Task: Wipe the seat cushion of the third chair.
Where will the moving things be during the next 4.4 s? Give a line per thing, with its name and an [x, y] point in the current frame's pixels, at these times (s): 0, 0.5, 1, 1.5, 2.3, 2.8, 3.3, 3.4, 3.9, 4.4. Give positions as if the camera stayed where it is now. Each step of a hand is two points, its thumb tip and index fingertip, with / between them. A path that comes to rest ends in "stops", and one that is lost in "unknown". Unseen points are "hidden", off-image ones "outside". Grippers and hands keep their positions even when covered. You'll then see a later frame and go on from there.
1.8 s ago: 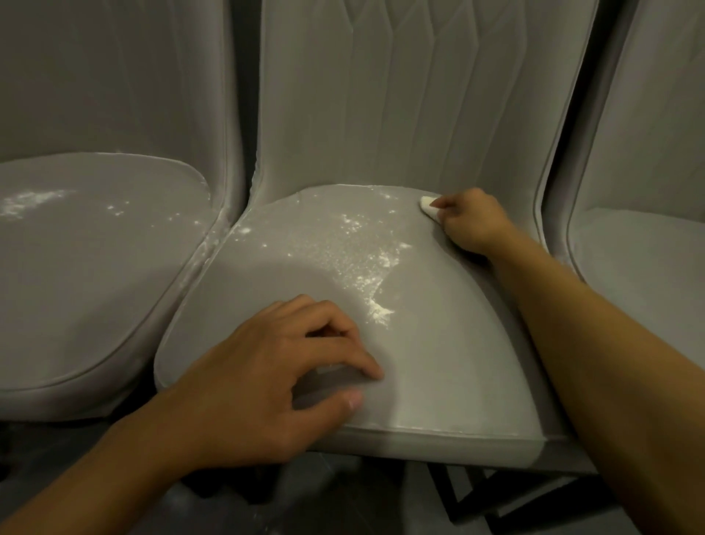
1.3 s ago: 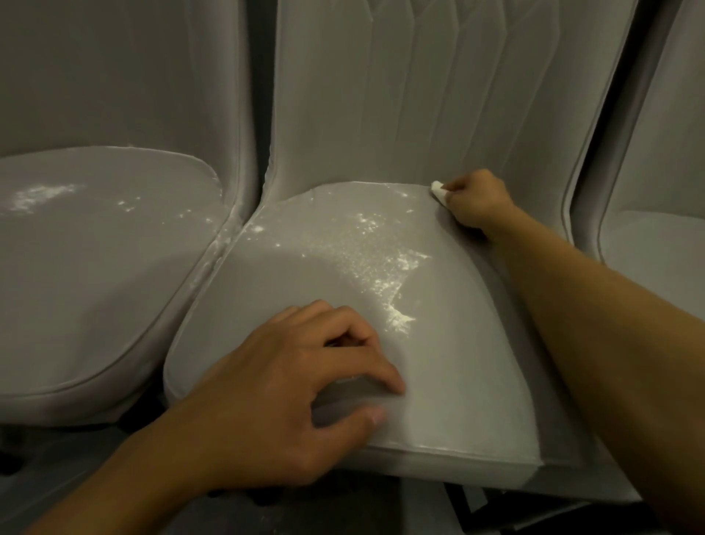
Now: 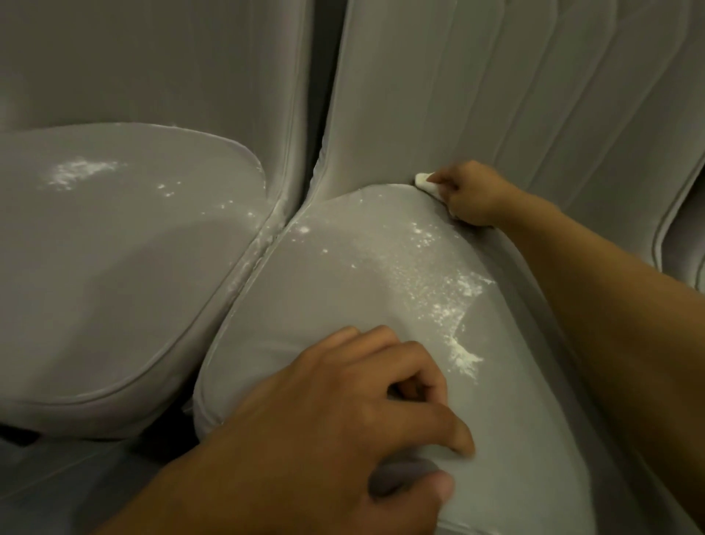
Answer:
white wiping cloth: [427, 185] [475, 202] [472, 219] [412, 214] [382, 190] [320, 200] [314, 199] [281, 219] [399, 216] [457, 236]
right hand: [440, 187]/[428, 182] [488, 210]/[473, 202] [482, 223]/[469, 214] [428, 225]/[409, 217] [404, 201]/[383, 193] [344, 205]/[320, 203] [339, 202]/[320, 206] [309, 219]/[290, 225] [424, 221]/[400, 220] [476, 237]/[455, 231]

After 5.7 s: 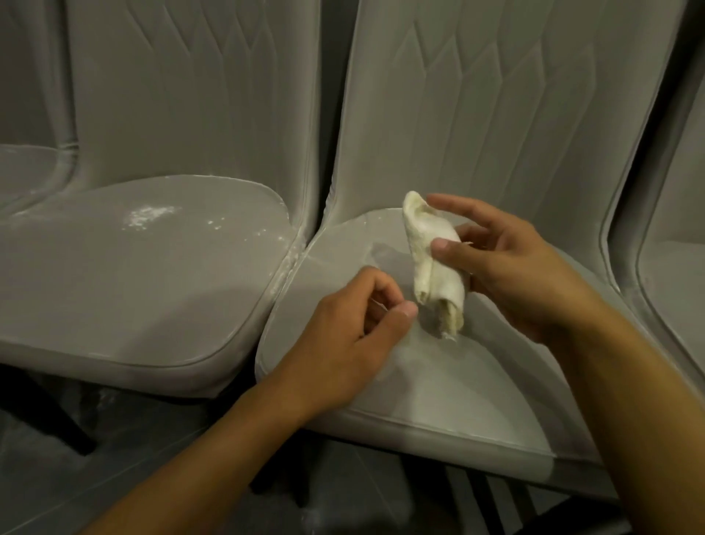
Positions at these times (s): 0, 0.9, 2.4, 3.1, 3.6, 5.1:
white wiping cloth: [433, 263] [399, 282] [347, 237] [354, 203] [391, 232] [401, 217]
left hand: [416, 307]/[404, 310] [362, 243]/[408, 247] [348, 247]/[338, 237] [359, 213]/[347, 210] [384, 240]/[378, 238] [406, 231]/[396, 237]
right hand: [432, 245]/[426, 199] [434, 273]/[423, 251] [520, 291]/[520, 273] stops

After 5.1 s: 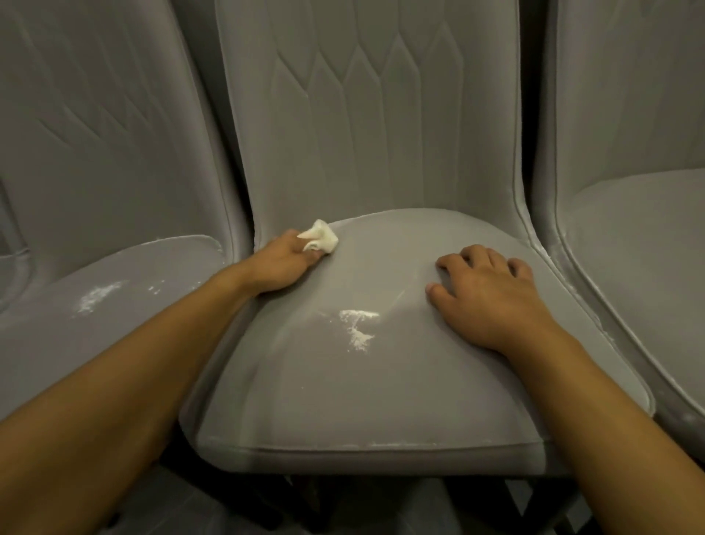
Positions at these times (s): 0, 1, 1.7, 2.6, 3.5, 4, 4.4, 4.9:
white wiping cloth: [319, 236] [338, 293] [404, 354] [393, 358] [387, 356] [352, 303] [412, 272] [320, 319]
left hand: [325, 249]/[324, 254] [336, 305]/[342, 291] [385, 373]/[417, 344] [358, 375]/[405, 354] [354, 375]/[408, 353] [332, 325]/[373, 291] [404, 291]/[429, 273] [309, 343]/[349, 306]

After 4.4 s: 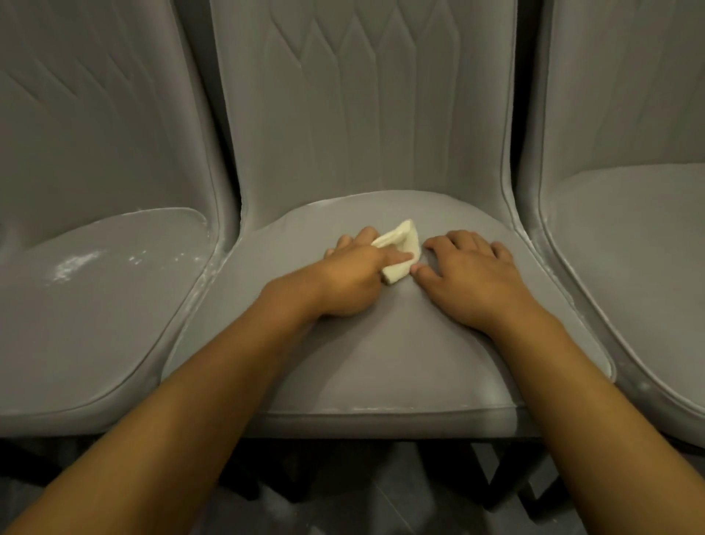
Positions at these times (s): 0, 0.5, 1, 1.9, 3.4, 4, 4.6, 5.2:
white wiping cloth: [399, 249] [306, 291] [270, 298] [323, 192] [329, 193] [326, 197] [329, 205] [314, 202]
left hand: [390, 268]/[415, 252] [295, 313]/[336, 279] [251, 322]/[294, 277] [326, 201]/[324, 203] [319, 207]/[329, 208] [321, 213]/[330, 214] [319, 224]/[338, 203] [303, 211]/[316, 207]
right hand: [417, 261]/[426, 243] [418, 259]/[425, 242] [414, 261]/[423, 243] [418, 257]/[424, 244] [327, 227]/[341, 207] stops

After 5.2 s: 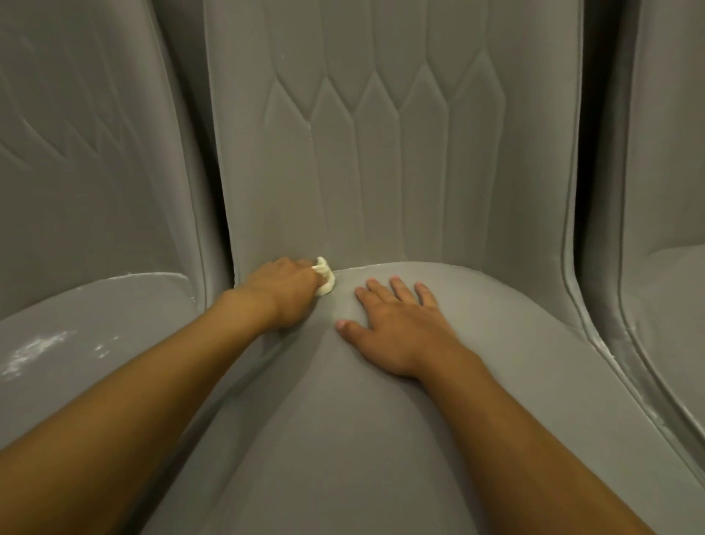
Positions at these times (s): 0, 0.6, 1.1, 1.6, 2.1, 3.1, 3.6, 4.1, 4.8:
white wiping cloth: [323, 276] [390, 256] [389, 258] [334, 265] [323, 276] [329, 262] [334, 329] [505, 439] [521, 378]
left hand: [309, 289]/[325, 281] [370, 267]/[387, 271] [369, 272]/[387, 266] [329, 273]/[332, 266] [308, 287]/[313, 279] [318, 285]/[338, 264] [321, 348]/[350, 332] [470, 467]/[537, 420] [494, 396]/[539, 374]
right hand: [340, 317]/[356, 281] [339, 317]/[357, 280] [337, 317]/[354, 280] [338, 318]/[354, 283] [341, 318]/[354, 284] [337, 318]/[354, 285] [372, 275]/[371, 295] [574, 397]/[545, 347] [609, 407]/[565, 352]

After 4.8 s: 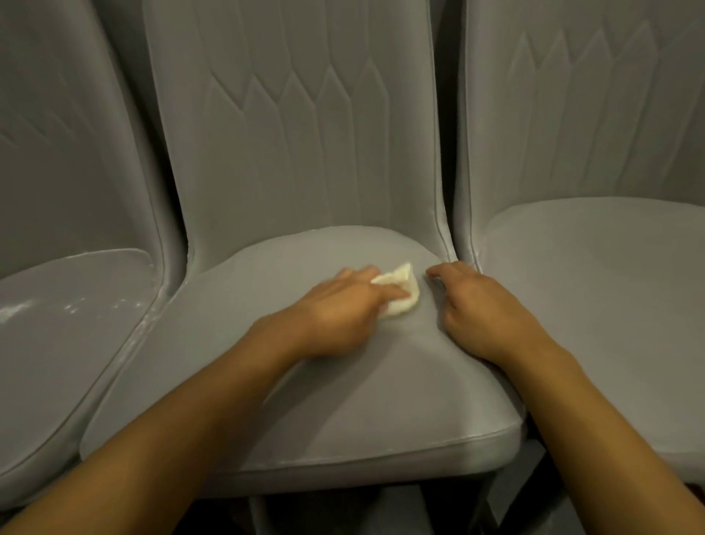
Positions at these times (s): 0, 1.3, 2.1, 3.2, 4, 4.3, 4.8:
white wiping cloth: [398, 288] [434, 310] [479, 358] [237, 406] [276, 406] [213, 427] [283, 435]
left hand: [379, 301]/[410, 286] [402, 323]/[450, 314] [439, 367]/[496, 370] [183, 442]/[249, 423] [226, 442]/[293, 428] [142, 458]/[216, 453] [220, 464]/[284, 459]
right hand: [448, 298]/[429, 271] [466, 295]/[425, 278] [446, 270]/[426, 274] [427, 300]/[421, 290] [319, 354]/[316, 317] [311, 368]/[308, 325] [305, 368]/[310, 325]

